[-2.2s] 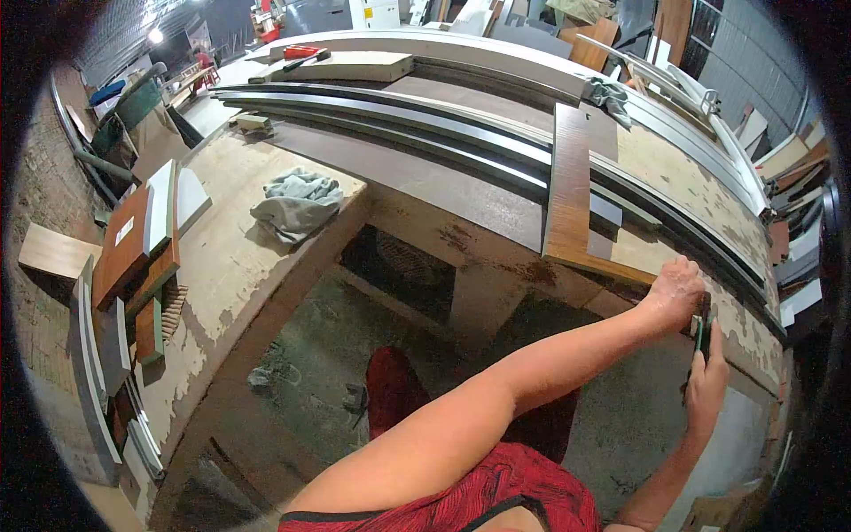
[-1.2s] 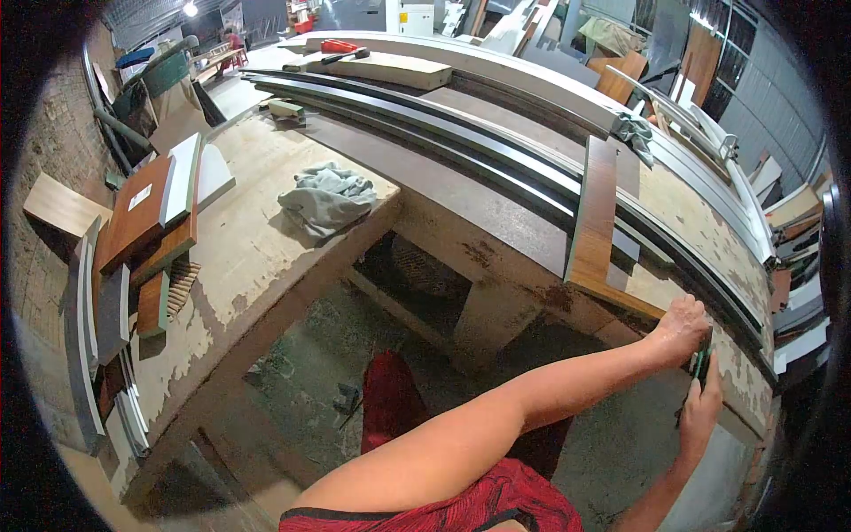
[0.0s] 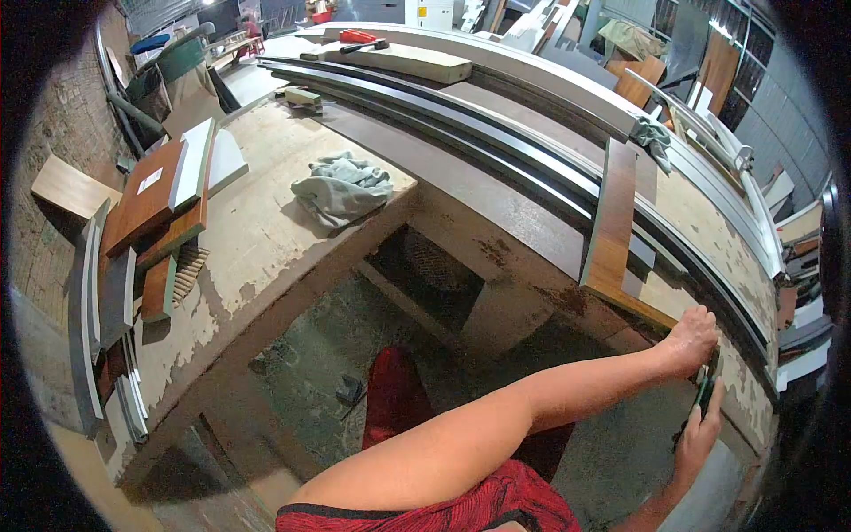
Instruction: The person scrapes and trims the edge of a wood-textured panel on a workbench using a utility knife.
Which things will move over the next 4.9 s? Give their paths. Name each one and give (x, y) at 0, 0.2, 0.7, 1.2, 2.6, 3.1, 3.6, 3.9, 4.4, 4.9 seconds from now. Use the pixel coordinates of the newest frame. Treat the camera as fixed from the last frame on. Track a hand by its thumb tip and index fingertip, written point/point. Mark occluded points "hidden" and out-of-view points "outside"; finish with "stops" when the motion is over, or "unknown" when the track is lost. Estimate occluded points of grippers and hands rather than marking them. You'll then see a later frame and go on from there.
green utility knife: (706, 388) (710, 379) (707, 384) (707, 387) (709, 367) (711, 369) (709, 369) (708, 381) stops
right hand: (700, 409)/(721, 377) (703, 404)/(720, 374) (703, 404)/(721, 375) (700, 406)/(721, 377) (704, 388)/(725, 358) (704, 385)/(725, 361) (702, 386)/(724, 362) (697, 402)/(720, 377) stops

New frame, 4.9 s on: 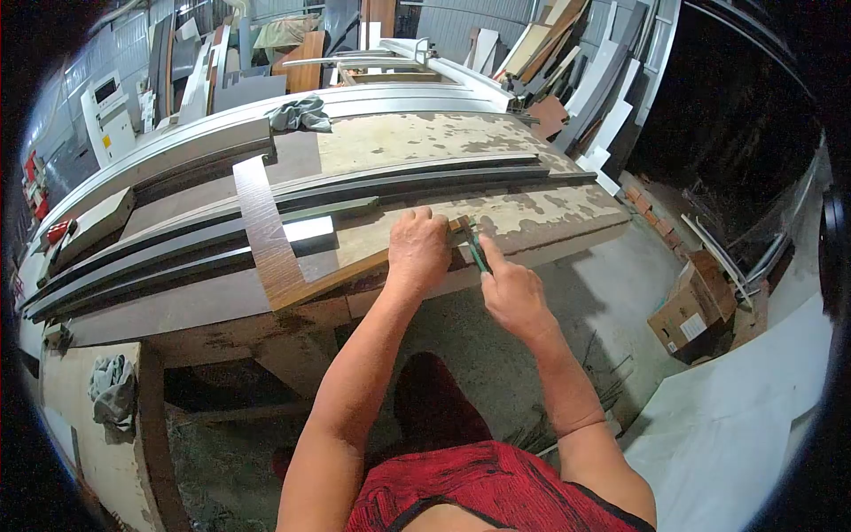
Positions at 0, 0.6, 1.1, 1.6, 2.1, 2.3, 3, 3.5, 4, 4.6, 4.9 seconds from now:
green utility knife: (477, 253) (477, 252) (478, 254) (479, 261) (477, 255) (467, 239) (466, 239) (466, 236) (469, 240) (475, 248) (472, 240)
right hand: (486, 274)/(487, 238) (484, 273)/(484, 234) (488, 276)/(487, 238) (488, 283)/(489, 245) (486, 276)/(486, 239) (478, 257)/(475, 219) (477, 256)/(476, 220) (476, 256)/(473, 217) (479, 258)/(478, 221) (483, 269)/(483, 230) (482, 259)/(480, 220)

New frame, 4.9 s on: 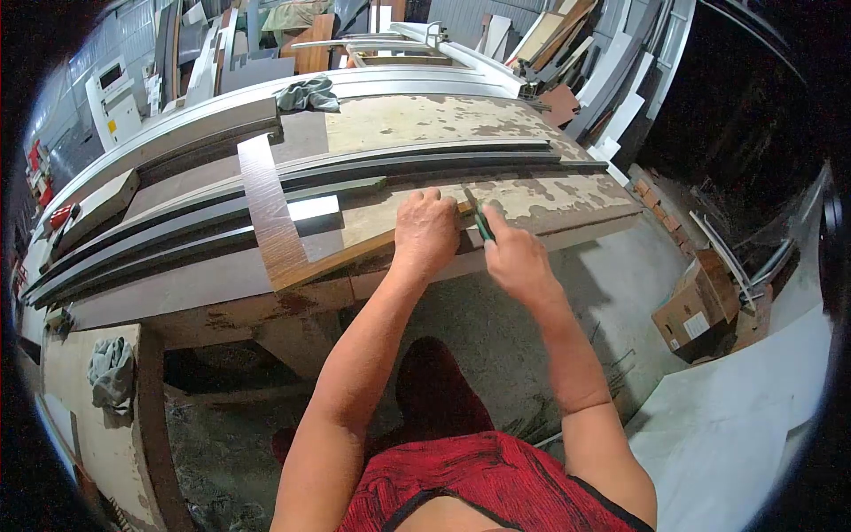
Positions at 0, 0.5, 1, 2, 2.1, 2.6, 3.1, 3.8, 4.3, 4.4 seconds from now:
right hand: (490, 244)/(490, 203) (491, 242)/(491, 205) (495, 250)/(494, 212) (497, 256)/(497, 220) (490, 241)/(489, 207) (490, 242)/(490, 207) (491, 243)/(490, 206) (490, 245)/(490, 205) (493, 237)/(493, 201) (499, 252)/(499, 214)

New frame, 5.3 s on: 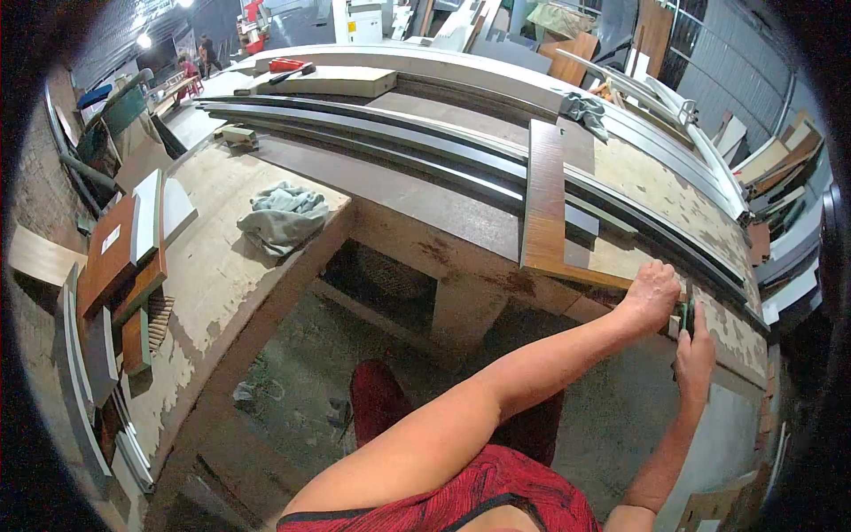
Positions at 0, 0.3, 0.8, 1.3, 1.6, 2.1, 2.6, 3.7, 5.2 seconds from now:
green utility knife: (689, 315) (687, 334) (690, 313) (698, 317) (692, 320) (689, 314) (688, 323) (689, 327) (688, 318)
left hand: (663, 302)/(664, 296) (662, 302)/(663, 298) (671, 302)/(671, 292) (688, 298)/(684, 284) (682, 304)/(679, 292) (670, 300)/(666, 289) (665, 298)/(662, 290) stops
right hand: (687, 336)/(700, 302) (684, 357)/(700, 322) (691, 329)/(701, 298) (703, 324)/(710, 299) (703, 327)/(710, 301) (691, 333)/(699, 303) (688, 346)/(700, 311) (687, 354)/(698, 319) (690, 342)/(700, 308)

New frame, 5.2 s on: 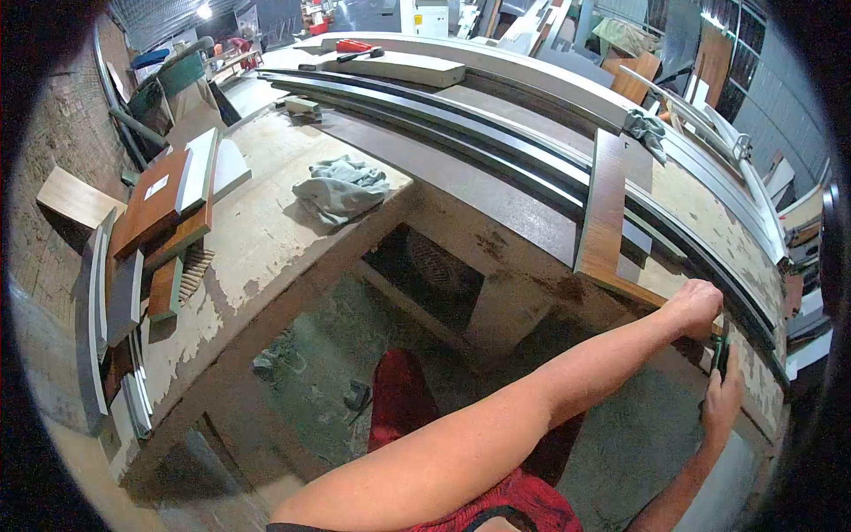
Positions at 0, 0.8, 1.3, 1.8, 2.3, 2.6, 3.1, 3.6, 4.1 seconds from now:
green utility knife: (721, 352) (719, 362) (719, 366) (731, 330) (723, 314) (720, 317) (720, 314) (727, 318) (726, 319)
left hand: (699, 326)/(702, 321) (700, 328)/(701, 321) (702, 334)/(701, 321) (705, 330)/(711, 307) (711, 331)/(713, 303) (708, 336)/(704, 316) (707, 339)/(705, 318) (704, 335)/(703, 320) (705, 333)/(700, 322)
right hand: (719, 378)/(733, 345) (716, 385)/(734, 350) (712, 391)/(730, 358) (734, 348)/(738, 322) (726, 329)/(732, 309) (724, 325)/(727, 307) (725, 324)/(728, 307) (727, 324)/(733, 318) (726, 324)/(732, 317)

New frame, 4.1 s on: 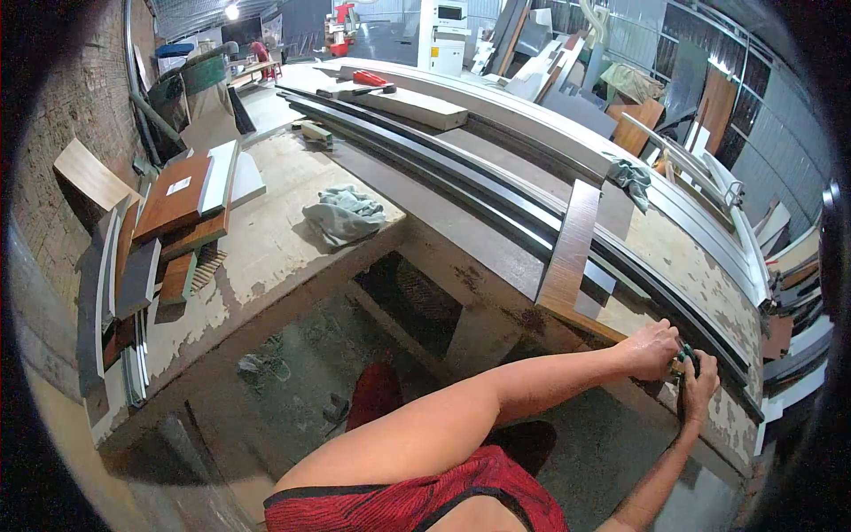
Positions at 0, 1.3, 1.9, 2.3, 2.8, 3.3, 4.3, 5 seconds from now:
green utility knife: (690, 356) (690, 359) (690, 356) (689, 354) (689, 353) (691, 355) (696, 374) (698, 392)
right hand: (689, 361)/(697, 354) (690, 362)/(700, 360) (693, 362)/(705, 358) (693, 362)/(703, 358) (694, 363)/(703, 358) (694, 364)/(706, 359) (697, 399)/(712, 383) (692, 412)/(708, 388)

